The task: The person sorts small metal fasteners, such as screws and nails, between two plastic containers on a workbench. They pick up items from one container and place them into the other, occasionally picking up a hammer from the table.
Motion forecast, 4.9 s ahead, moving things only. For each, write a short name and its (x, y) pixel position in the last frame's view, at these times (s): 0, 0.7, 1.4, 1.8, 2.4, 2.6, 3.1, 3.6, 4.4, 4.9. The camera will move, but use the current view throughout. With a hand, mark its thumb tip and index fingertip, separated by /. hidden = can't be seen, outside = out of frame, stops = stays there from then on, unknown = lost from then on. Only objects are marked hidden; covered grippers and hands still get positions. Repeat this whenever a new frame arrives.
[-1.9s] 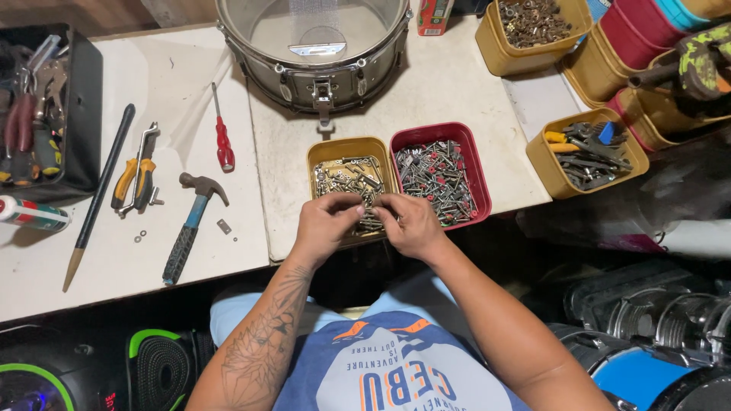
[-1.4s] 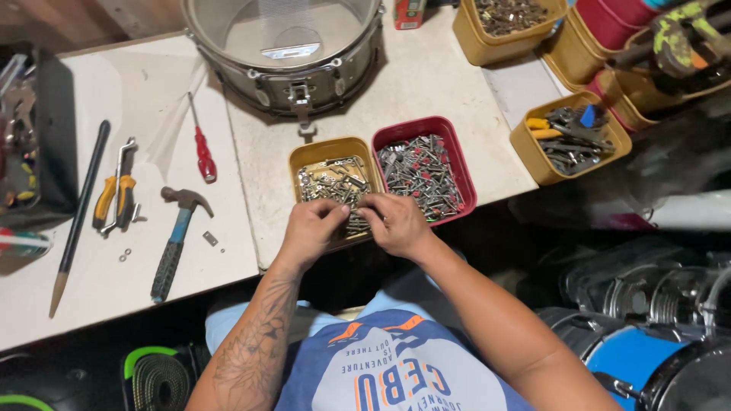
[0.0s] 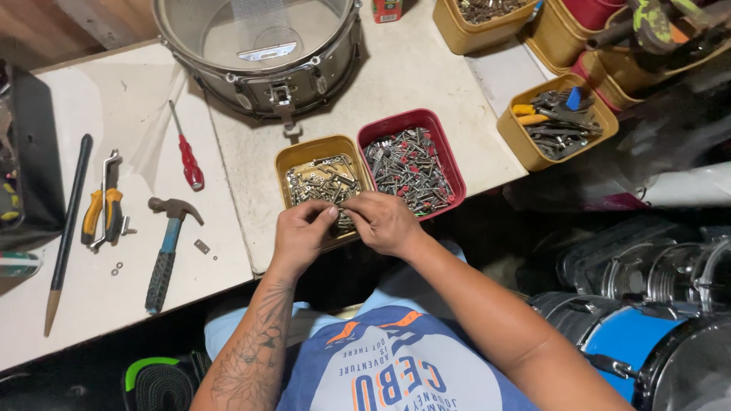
long thin metal bolt: (342, 210) (356, 185) (350, 186) (351, 190) (342, 204) stops
left hand: (336, 212)/(336, 209) (305, 165)/(304, 161) (314, 168)/(314, 176) (320, 174)/(320, 177) (343, 201)/(338, 192) (338, 200)/(337, 188) (340, 201)/(337, 190) (340, 200)/(340, 190) (340, 206)/(341, 195) (336, 203)/(337, 190)
right hand: (346, 211)/(341, 208) (364, 189)/(362, 186) (362, 192)/(359, 188) (361, 193)/(358, 189) (344, 208)/(343, 203) stops

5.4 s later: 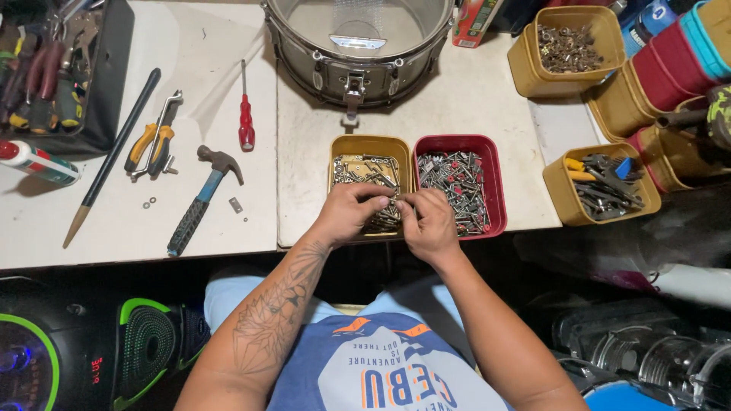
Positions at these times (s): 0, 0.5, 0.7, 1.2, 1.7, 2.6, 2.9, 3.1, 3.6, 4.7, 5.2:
tiny metal nut: (244, 219) (244, 219) (244, 219) (244, 219) (244, 219) (244, 219) (244, 217) (244, 216) (378, 194) (384, 199) (382, 206)
left hand: (390, 199)/(393, 189) (390, 206)/(395, 193) (389, 208)/(395, 194) (391, 197)/(389, 201) (389, 199)/(388, 196) (311, 180)/(307, 177) (250, 227)/(238, 218) (248, 219)/(245, 220) (380, 197)/(378, 192) (381, 199)/(379, 196) (378, 208)/(382, 199)

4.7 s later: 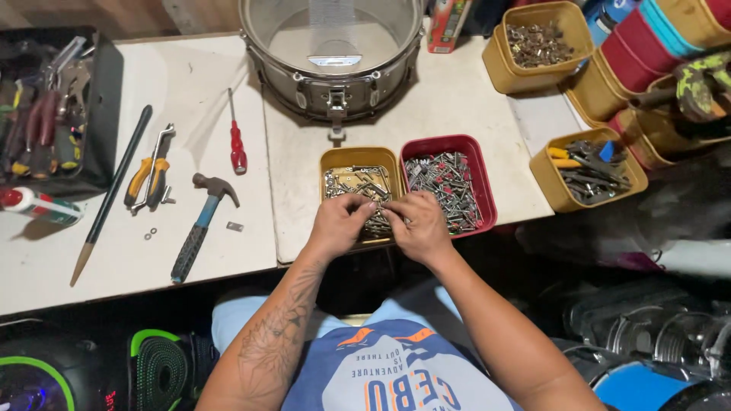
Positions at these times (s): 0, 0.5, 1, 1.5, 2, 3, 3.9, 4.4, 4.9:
left hand: (372, 206)/(371, 203) (371, 215)/(374, 205) (375, 204)/(373, 209) (373, 202)/(368, 202) (380, 206)/(371, 199) (373, 207)/(371, 209) (376, 213)/(375, 210) (378, 220)/(379, 213) (377, 212)/(376, 213)

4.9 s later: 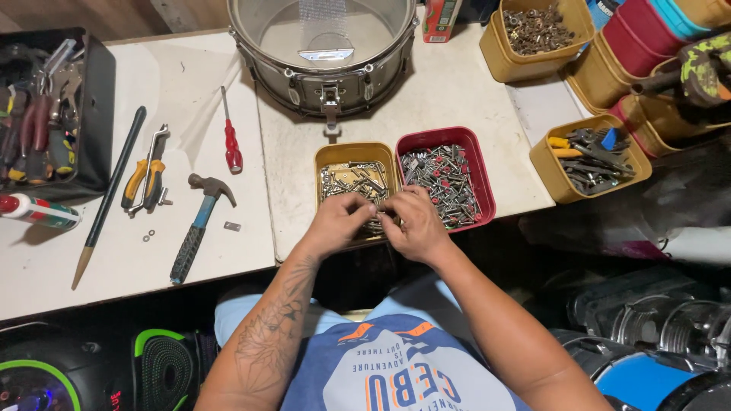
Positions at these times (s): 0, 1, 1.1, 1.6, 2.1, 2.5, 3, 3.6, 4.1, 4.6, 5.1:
right hand: (378, 216)/(379, 210) (379, 214)/(380, 209) (377, 218)/(378, 212) (384, 209)/(376, 208) (403, 195)/(383, 193) (403, 197)/(381, 195) (389, 209)/(375, 204) (396, 205)/(377, 204) (404, 201)/(383, 199) (379, 214)/(381, 207) (381, 213)/(380, 206)

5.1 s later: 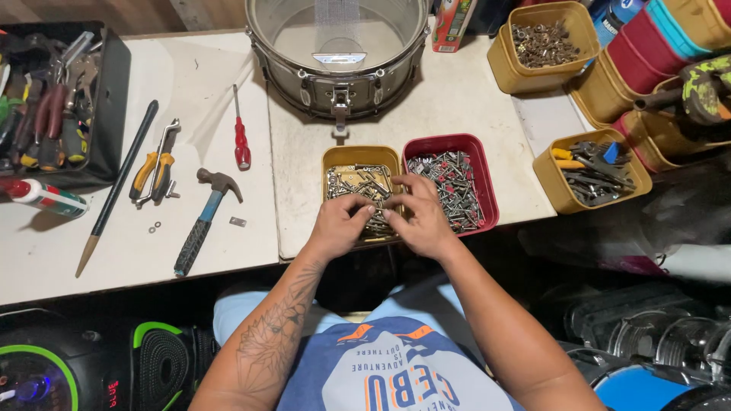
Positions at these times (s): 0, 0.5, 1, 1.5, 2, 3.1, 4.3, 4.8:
long thin metal bolt: (379, 210) (381, 209) (380, 207) (380, 204) (293, 186) (159, 226) (166, 221) (166, 221)
small rectangular metal plate: (238, 221) (238, 221) (238, 221) (238, 221) (238, 221) (238, 221) (167, 224) (175, 226)
left hand: (372, 207)/(375, 203) (372, 208)/(375, 202) (371, 206)/(374, 200) (370, 207)/(373, 201) (286, 190)/(285, 185) (158, 230)/(151, 233) (154, 215)/(136, 219) (352, 188)/(350, 186)
right hand: (386, 215)/(386, 208) (387, 218)/(388, 208) (397, 223)/(385, 207) (403, 220)/(391, 203) (426, 197)/(424, 177) (423, 194)/(421, 185) (493, 193)/(489, 184) (476, 203)/(469, 194)

